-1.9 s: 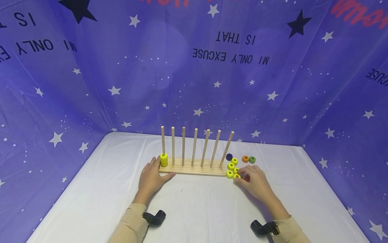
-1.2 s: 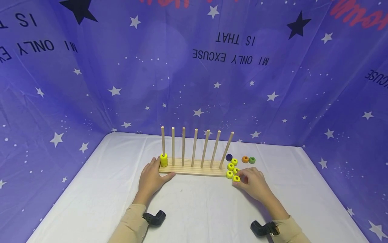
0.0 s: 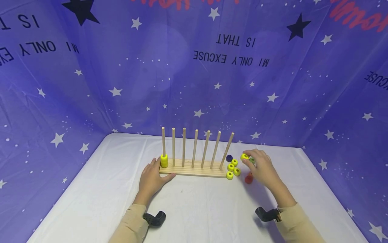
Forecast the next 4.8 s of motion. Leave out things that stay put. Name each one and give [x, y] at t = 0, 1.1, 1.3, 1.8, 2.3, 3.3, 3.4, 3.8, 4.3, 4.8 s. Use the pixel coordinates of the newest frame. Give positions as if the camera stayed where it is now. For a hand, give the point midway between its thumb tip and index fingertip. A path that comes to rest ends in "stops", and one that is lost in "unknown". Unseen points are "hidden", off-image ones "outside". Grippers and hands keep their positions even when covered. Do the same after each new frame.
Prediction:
yellow bead: [245, 157] [231, 122] [221, 120] [191, 122] [166, 123] [163, 128] [163, 128] [163, 129] stops
right hand: [243, 157] [228, 122] [218, 120] [186, 122] [162, 123] [159, 128] [159, 129] stops

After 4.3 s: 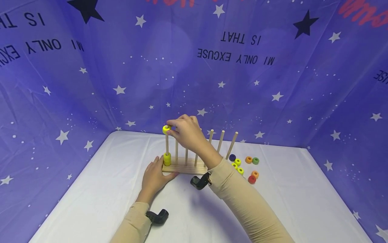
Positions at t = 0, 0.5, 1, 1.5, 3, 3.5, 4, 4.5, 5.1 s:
yellow bead: [166, 129] [166, 131] [167, 152] stops
right hand: [164, 129] [165, 129] [170, 126] [191, 123] [246, 153] [244, 161] [241, 168] [240, 170] [239, 172]

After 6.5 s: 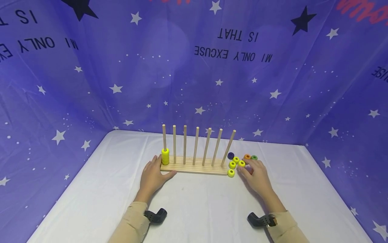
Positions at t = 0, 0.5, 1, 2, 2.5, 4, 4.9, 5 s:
yellow bead: [242, 163] [245, 153] [248, 140] [226, 117] [191, 117] [163, 125] stops
right hand: [240, 164] [244, 153] [246, 140] [225, 117] [188, 118] [160, 125] stops

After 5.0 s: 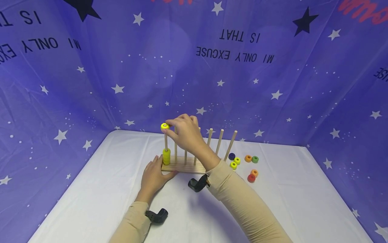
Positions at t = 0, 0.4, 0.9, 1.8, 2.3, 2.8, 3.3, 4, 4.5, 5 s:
yellow bead: [165, 126] [165, 126] [164, 127] [166, 147] stops
right hand: [162, 127] [162, 127] [162, 127] [172, 120] [203, 121] [236, 128] [242, 142] [238, 158] stops

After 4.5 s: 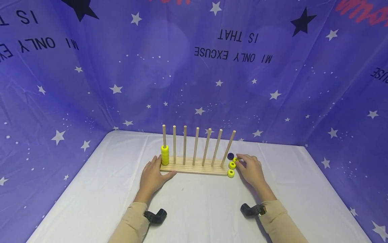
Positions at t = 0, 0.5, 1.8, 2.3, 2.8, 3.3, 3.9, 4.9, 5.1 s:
yellow bead: [236, 160] [236, 161] [244, 146] [244, 125] [231, 116] [203, 116] [172, 122] [164, 126] [164, 126]
right hand: [236, 159] [236, 160] [242, 146] [242, 126] [228, 116] [200, 116] [169, 122] [160, 126] [160, 127]

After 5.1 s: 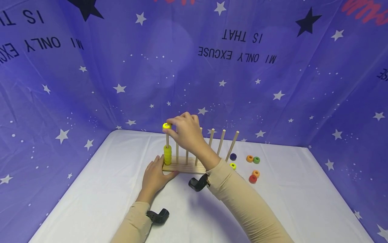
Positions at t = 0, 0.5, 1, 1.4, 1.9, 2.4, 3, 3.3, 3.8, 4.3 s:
yellow bead: [167, 126] [167, 127] [168, 143] stops
right hand: [163, 127] [163, 128] [164, 127] [176, 121] [204, 123] [230, 131] [250, 144] [245, 154] [237, 165] [234, 171]

